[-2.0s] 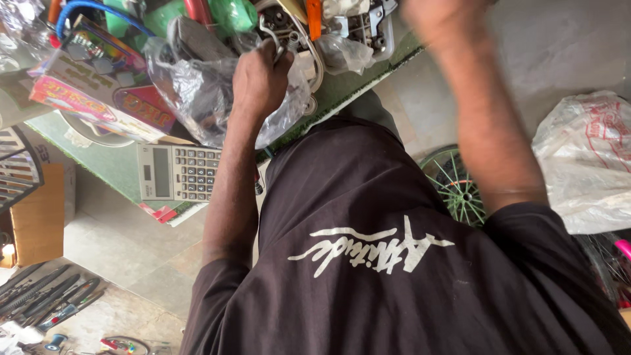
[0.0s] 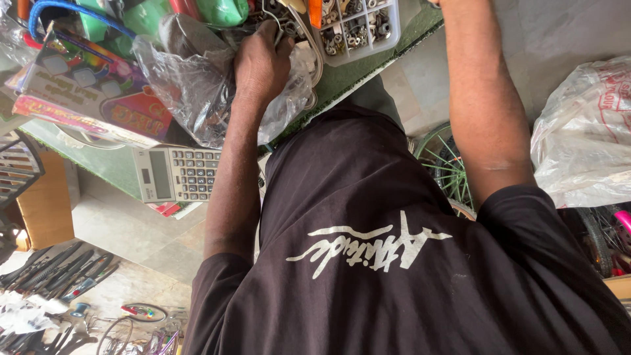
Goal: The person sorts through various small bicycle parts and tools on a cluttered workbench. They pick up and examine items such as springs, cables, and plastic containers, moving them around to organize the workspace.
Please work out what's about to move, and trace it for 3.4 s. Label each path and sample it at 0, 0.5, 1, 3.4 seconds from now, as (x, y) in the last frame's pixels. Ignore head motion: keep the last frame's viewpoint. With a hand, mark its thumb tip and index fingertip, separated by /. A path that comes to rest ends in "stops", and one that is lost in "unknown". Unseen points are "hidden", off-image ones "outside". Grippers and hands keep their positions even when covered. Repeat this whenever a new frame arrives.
metal rod with curved clamp: (277, 30) (302, 14) (258, 97) outside
small crumpled plastic packet: hidden hidden (369, 10) outside
left hand: (288, 39)/(280, 41) (323, 39)/(310, 34) (315, 33)/(306, 17) outside

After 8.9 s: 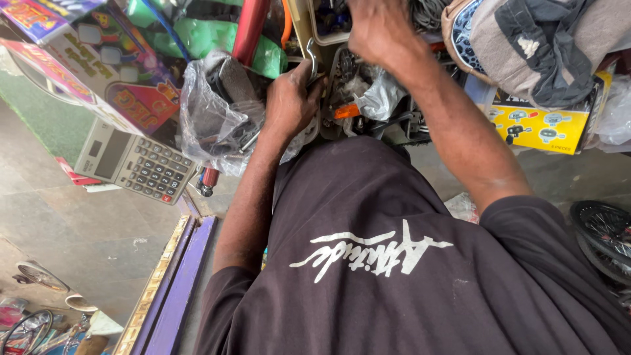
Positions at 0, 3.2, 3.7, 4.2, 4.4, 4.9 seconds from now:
metal rod with curved clamp: (312, 58) hidden hidden (267, 115) (257, 114) (205, 138)
right hand: (373, 10)/outside outside (397, 39)/(397, 39) (302, 114)/(284, 97) (288, 105)/(281, 104) unknown

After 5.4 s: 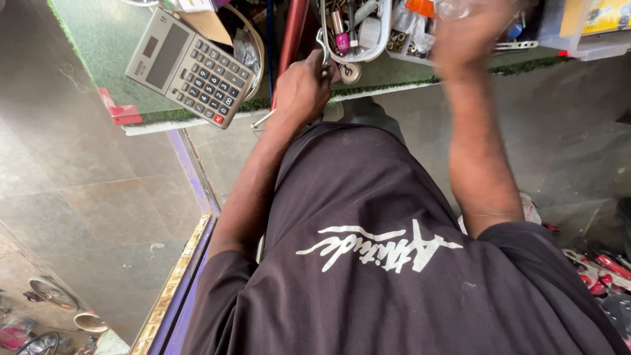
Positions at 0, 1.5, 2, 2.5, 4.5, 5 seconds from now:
metal rod with curved clamp: (322, 47) (317, 34) (317, 33) (314, 34) (256, 19) (267, 17)
silver coil spring: (365, 11) hidden hidden hidden (286, 40) (293, 42)
metal peg with pink cap: (341, 37) (340, 23) hidden hidden (249, 27) (255, 28)
left hand: (329, 65)/(322, 62) (333, 38)/(316, 43) (332, 37)/(319, 43) (330, 38)/(317, 46) (260, 27)/(279, 24) (268, 26)/(286, 26)
right hand: (395, 9)/outside (348, 14)/(337, 12) unknown

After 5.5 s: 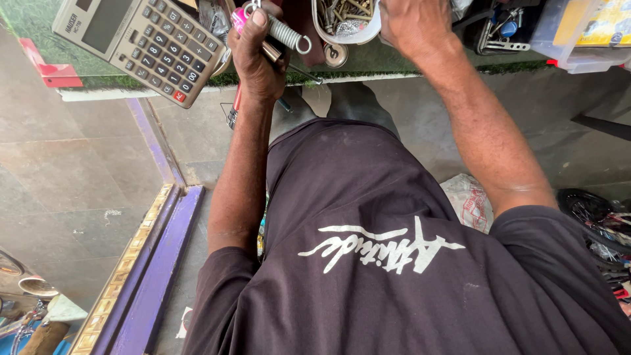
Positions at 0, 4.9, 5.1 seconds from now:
metal rod with curved clamp: (253, 7) outside outside

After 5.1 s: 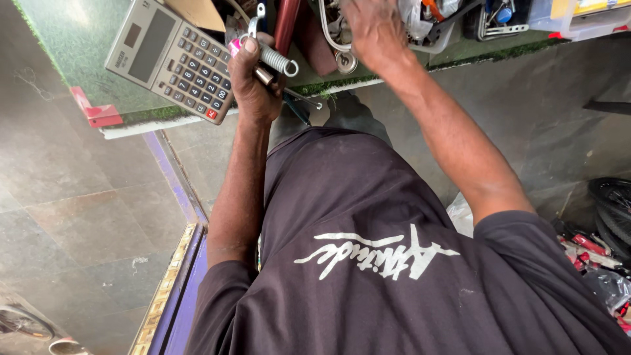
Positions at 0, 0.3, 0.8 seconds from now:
right hand: (362, 13)/(347, 6) (355, 50)/(337, 44) (356, 26)/(346, 28)

